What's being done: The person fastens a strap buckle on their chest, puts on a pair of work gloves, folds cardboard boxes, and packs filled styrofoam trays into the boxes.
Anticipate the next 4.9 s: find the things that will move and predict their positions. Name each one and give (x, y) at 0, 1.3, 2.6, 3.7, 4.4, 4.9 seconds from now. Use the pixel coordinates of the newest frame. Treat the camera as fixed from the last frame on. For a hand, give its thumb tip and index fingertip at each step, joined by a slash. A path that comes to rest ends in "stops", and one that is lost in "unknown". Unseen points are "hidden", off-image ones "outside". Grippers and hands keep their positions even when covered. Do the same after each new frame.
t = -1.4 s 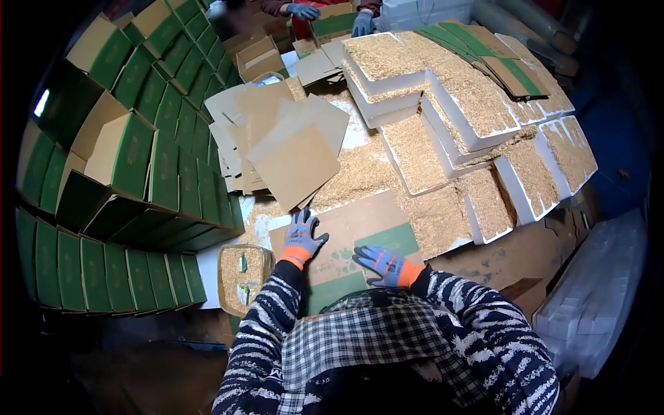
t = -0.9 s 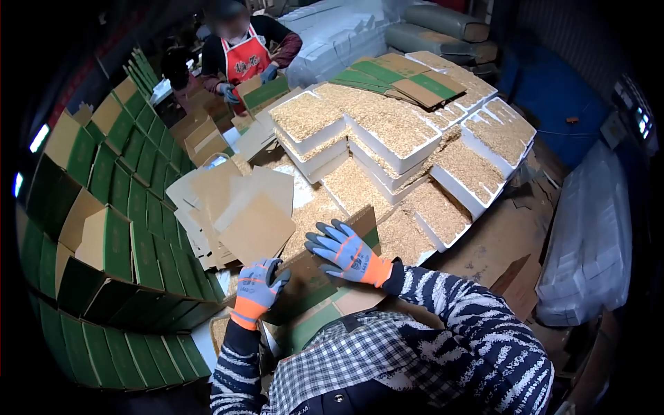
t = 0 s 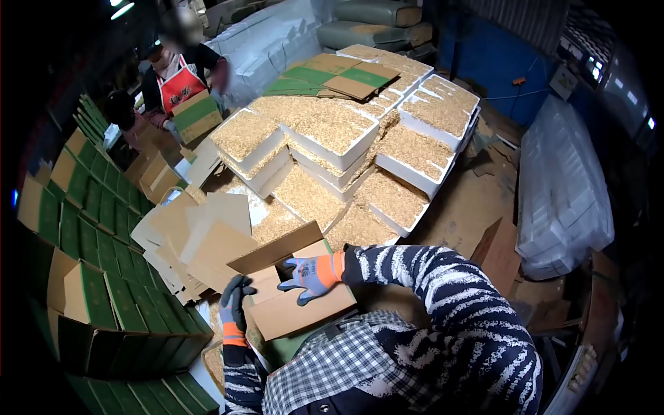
green and brown cardboard box: (290, 287) (276, 291) (266, 302) (266, 302) (264, 306) (46, 251)
filled styrofoam tray: (328, 130) (310, 147) (274, 301) hidden hidden hidden
cardboard liner sheet: (222, 255) (222, 255) (212, 260) (258, 299) (266, 305) (35, 249)
left hand: (244, 293)/(245, 282) (242, 306)/(232, 296) (230, 346)/(217, 345) (283, 321)/(281, 309) (255, 315)/(245, 311) unknown
right hand: (304, 303)/(283, 287) (348, 136)/(359, 107) (206, 275)/(185, 267) (294, 303)/(276, 304) (288, 283)/(281, 254) (62, 206)/(71, 171)

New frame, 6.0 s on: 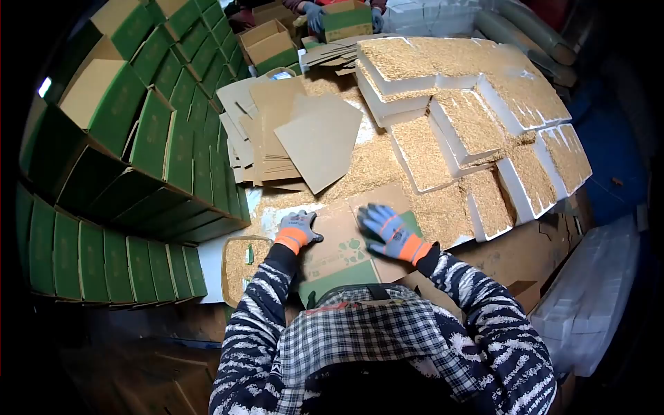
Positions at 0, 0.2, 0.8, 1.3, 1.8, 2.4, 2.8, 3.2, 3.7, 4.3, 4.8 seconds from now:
green and brown cardboard box: (351, 244) (372, 213) (370, 225) (372, 229) (349, 208) (370, 220) (357, 227) (351, 237) (356, 230) (365, 232) (365, 232)
filled styrofoam tray: (465, 124) (465, 124) (465, 124) (465, 124) (465, 124) (471, 119) (427, 162) (352, 221) (356, 236) (356, 236) hidden
cardboard liner sheet: (320, 143) (320, 143) (320, 143) (320, 143) (320, 143) (320, 143) (320, 143) (320, 143) (320, 143) (296, 156) (347, 238)
small white and green packet: hidden hidden hidden hidden hidden hidden hidden hidden hidden (249, 284) (280, 232)
left hand: (322, 239)/(312, 215) (320, 214)/(311, 196) (302, 180)/(306, 179) (331, 219)/(341, 209) (342, 231)/(338, 213) (328, 222)/(325, 210) (309, 217)/(302, 203) (311, 227)/(297, 208) (313, 233)/(300, 215) (251, 284)/(245, 286) (289, 257)/(284, 248)
right hand: (369, 246)/(360, 218) (384, 199)/(385, 165) (382, 245)/(377, 237) (378, 255)/(356, 232) (377, 245)/(372, 240) (478, 127)/(500, 143) (478, 189)/(479, 172) (391, 225)/(394, 188) (346, 198)/(347, 184) (292, 130)/(280, 121) (392, 250)/(387, 250)

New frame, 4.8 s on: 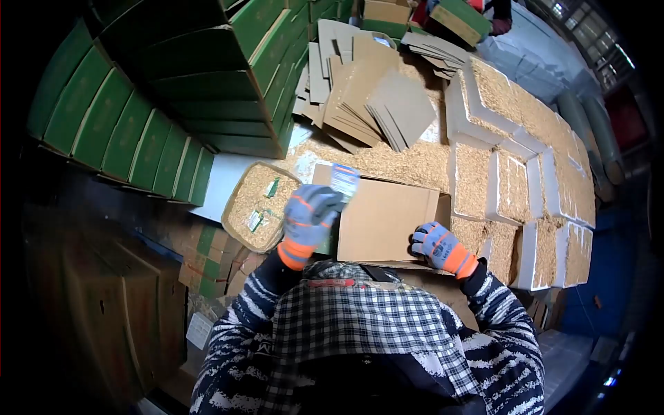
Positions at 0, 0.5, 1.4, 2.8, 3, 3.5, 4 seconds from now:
green and brown cardboard box: (323, 182) (323, 182) (323, 182) (416, 200) (429, 201) (444, 215) (453, 211)
cardboard liner sheet: (386, 221) (403, 225) hidden hidden hidden hidden hidden
small white and green packet: (343, 184) (393, 224) hidden hidden hidden hidden hidden
left hand: (336, 213)/(338, 201) (363, 215)/(370, 193) unknown
right hand: (421, 253)/(416, 251) (464, 229)/(465, 202) outside (440, 200)/(457, 171) (431, 217)/(437, 199) (423, 233)/(427, 213) (438, 215)/(432, 197)

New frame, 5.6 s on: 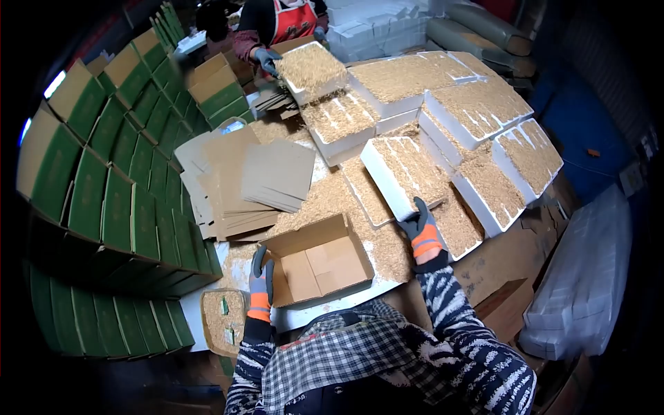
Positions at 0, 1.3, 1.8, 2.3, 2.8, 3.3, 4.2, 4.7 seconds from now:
green and brown cardboard box: (314, 261) (335, 256) (335, 256) (335, 256) (335, 256) (335, 254) (311, 246) (198, 291)
filled styrofoam tray: (405, 176) (282, 271) (282, 271) (282, 271) hidden hidden hidden hidden
cardboard liner sheet: (280, 172) (270, 173) (282, 175) (338, 251) (329, 258) (331, 257) (295, 279) (192, 303)
small white and green packet: hidden (217, 335) (217, 335) (228, 300) (241, 268) (352, 261) (322, 279) hidden
basket of rice husks: (225, 322) (225, 322) (244, 296) (253, 266) stops
left hand: (270, 263)/(263, 249) (262, 290)/(233, 278) (273, 311)/(272, 297) (256, 264)/(250, 260) (238, 268)/(234, 270) (296, 279)/(290, 267) (249, 334)/(234, 323) (335, 414)/(334, 410)
right hand: (404, 216)/(411, 200) (271, 204)/(262, 172) (288, 182)/(281, 173) (372, 249)/(368, 252) (354, 252)/(341, 248) (378, 233)/(374, 216) (339, 250)/(330, 239) (232, 299)/(220, 292)

